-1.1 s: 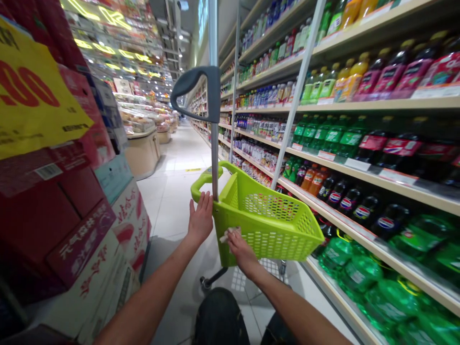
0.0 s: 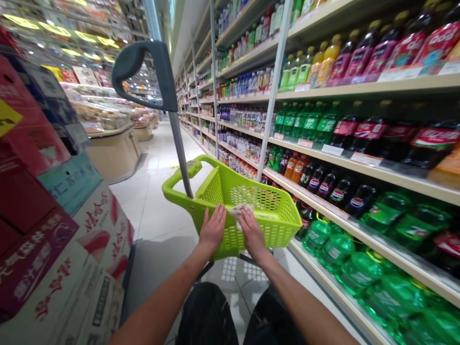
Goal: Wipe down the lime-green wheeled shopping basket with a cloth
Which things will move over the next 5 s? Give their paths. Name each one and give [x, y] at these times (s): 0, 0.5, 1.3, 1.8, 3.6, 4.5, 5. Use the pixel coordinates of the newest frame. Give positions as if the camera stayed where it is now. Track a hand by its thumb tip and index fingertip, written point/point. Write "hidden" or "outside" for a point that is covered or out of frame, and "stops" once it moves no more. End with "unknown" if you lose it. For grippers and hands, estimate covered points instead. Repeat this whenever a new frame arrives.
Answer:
small white cloth: [241, 212] [256, 215] [269, 219] [281, 219] [264, 214] [237, 213] [225, 211]
left hand: [220, 224]/[227, 210] [231, 227]/[240, 213] [242, 224]/[249, 213] [245, 226]/[250, 214] [245, 237]/[254, 222] unknown
right hand: [244, 231]/[235, 221] [259, 234]/[250, 224] [272, 233]/[264, 222] [285, 236]/[278, 222] [268, 232]/[261, 219] [244, 230]/[234, 219] [233, 229]/[223, 219]

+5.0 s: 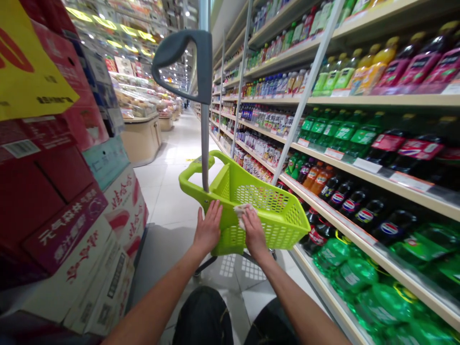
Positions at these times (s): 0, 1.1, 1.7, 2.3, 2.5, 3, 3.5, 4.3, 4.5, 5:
small white cloth: [242, 212] [213, 225] [207, 196] [240, 204] [262, 213] [286, 220] [315, 230] [275, 231] [270, 236] [259, 227]
left hand: [215, 227]/[222, 207] [191, 231]/[194, 209] [193, 220]/[194, 199] [219, 217]/[225, 199] [221, 218]/[227, 199] [234, 223]/[239, 206] [246, 228]/[251, 211] [247, 231]/[252, 215] [246, 236]/[252, 220] [235, 243]/[242, 225]
right hand: [248, 232]/[240, 220] [210, 233]/[203, 226] [210, 213]/[203, 202] [241, 219]/[233, 207] [266, 226]/[257, 214] [287, 234]/[281, 222] [307, 243]/[302, 227] [280, 249]/[270, 234] [274, 251]/[264, 236] [263, 243]/[255, 231]

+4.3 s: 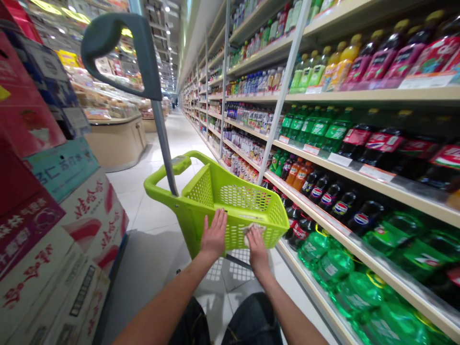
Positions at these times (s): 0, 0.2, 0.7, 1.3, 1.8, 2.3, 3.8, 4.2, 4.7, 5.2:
small white cloth: [252, 230] [247, 236] [234, 227] [220, 221] [208, 233] [189, 241] [210, 202] [245, 213] [277, 220] [270, 219]
left hand: [222, 233]/[227, 215] [220, 238]/[227, 221] [209, 246]/[217, 227] [201, 243]/[206, 224] [183, 246]/[187, 224] [165, 249]/[169, 223] [176, 216]/[175, 193] [199, 227]/[205, 206] [206, 228]/[210, 206] [208, 227]/[210, 206]
right hand: [258, 247]/[247, 234] [251, 251]/[241, 236] [239, 244]/[229, 232] [223, 238]/[213, 228] [209, 243]/[200, 236] [190, 248]/[182, 244] [211, 219]/[204, 206] [247, 228]/[239, 217] [274, 233]/[268, 219] [270, 233]/[264, 218]

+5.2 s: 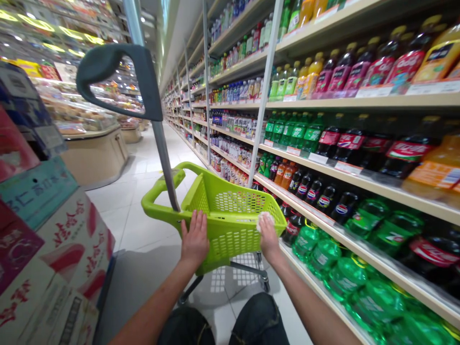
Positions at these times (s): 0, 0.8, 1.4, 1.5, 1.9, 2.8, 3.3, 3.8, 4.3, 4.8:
lime-green wheeled shopping basket: [221, 218] [221, 218] [221, 218] [221, 218] [223, 221] [223, 213] [216, 206] [203, 205] [201, 208] [204, 209]
small white cloth: [264, 220] [156, 143] [167, 198] [176, 213] [190, 213] [226, 207] [206, 207] [199, 215] [212, 200] [206, 198]
left hand: [205, 236]/[206, 215] [160, 228]/[161, 207] [163, 230]/[163, 208] [162, 231]/[163, 208] [169, 231]/[168, 209] [190, 230]/[193, 212] [195, 230]/[195, 209] [190, 227]/[194, 205] [197, 226]/[205, 204] [186, 223]/[191, 201]
right hand: [265, 233]/[258, 220] [164, 172]/[149, 156] [178, 217]/[166, 211] [186, 226]/[174, 221] [198, 226]/[188, 210] [230, 222]/[225, 206] [211, 224]/[202, 210] [205, 236]/[193, 223] [215, 219]/[204, 204] [211, 213]/[201, 200]

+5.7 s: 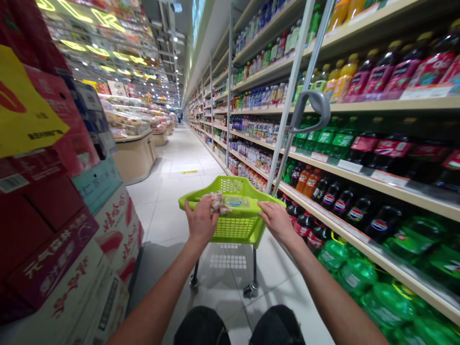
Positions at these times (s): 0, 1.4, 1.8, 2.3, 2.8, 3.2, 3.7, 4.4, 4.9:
lime-green wheeled shopping basket: [232, 211] [242, 212] [248, 212] [243, 212] [237, 213] [237, 214] [238, 214] [245, 213] [246, 213]
small white cloth: [217, 203] [224, 198] [237, 200] [228, 200] [196, 199] [199, 200] [196, 194] [227, 196] [242, 197]
left hand: [219, 209]/[221, 200] [226, 204]/[231, 196] [234, 207]/[239, 197] [228, 206]/[232, 197] [199, 206]/[203, 196] [199, 209]/[205, 198] [197, 200]/[199, 193] [226, 205]/[230, 194] [238, 204]/[243, 195]
right hand: [259, 213]/[256, 204] [266, 221]/[267, 204] [272, 221]/[271, 204] [274, 220]/[274, 203] [268, 221]/[268, 204] [270, 223]/[269, 204] [267, 224]/[267, 206] [275, 223]/[274, 204] [272, 224]/[272, 205]

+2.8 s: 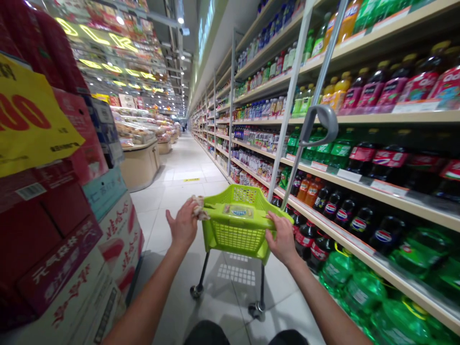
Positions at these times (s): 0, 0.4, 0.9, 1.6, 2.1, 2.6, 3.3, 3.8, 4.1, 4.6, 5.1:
lime-green wheeled shopping basket: [238, 221] [238, 223] [240, 222] [246, 222] [247, 222] [247, 224] [244, 219] stops
small white cloth: [199, 207] [202, 208] [199, 203] [229, 205] [243, 206] [249, 209] [238, 209] [292, 210] [259, 215] [255, 217] [250, 218]
left hand: [202, 214]/[206, 205] [201, 217]/[208, 206] [200, 209]/[202, 202] [227, 214]/[232, 203] [240, 212]/[244, 204] [243, 215]/[249, 205] [235, 228]/[234, 206] [240, 223]/[236, 207] [239, 223]/[235, 207] [242, 224]/[239, 208] [242, 225]/[239, 209]
right hand: [269, 230]/[268, 213] [271, 232]/[270, 213] [268, 233]/[268, 215] [275, 232]/[275, 213] [273, 233]/[273, 214] [276, 233]/[276, 214] [239, 221]/[235, 206] [295, 216]/[289, 209] [268, 229]/[258, 218] [265, 230]/[254, 218] [263, 232]/[252, 220]

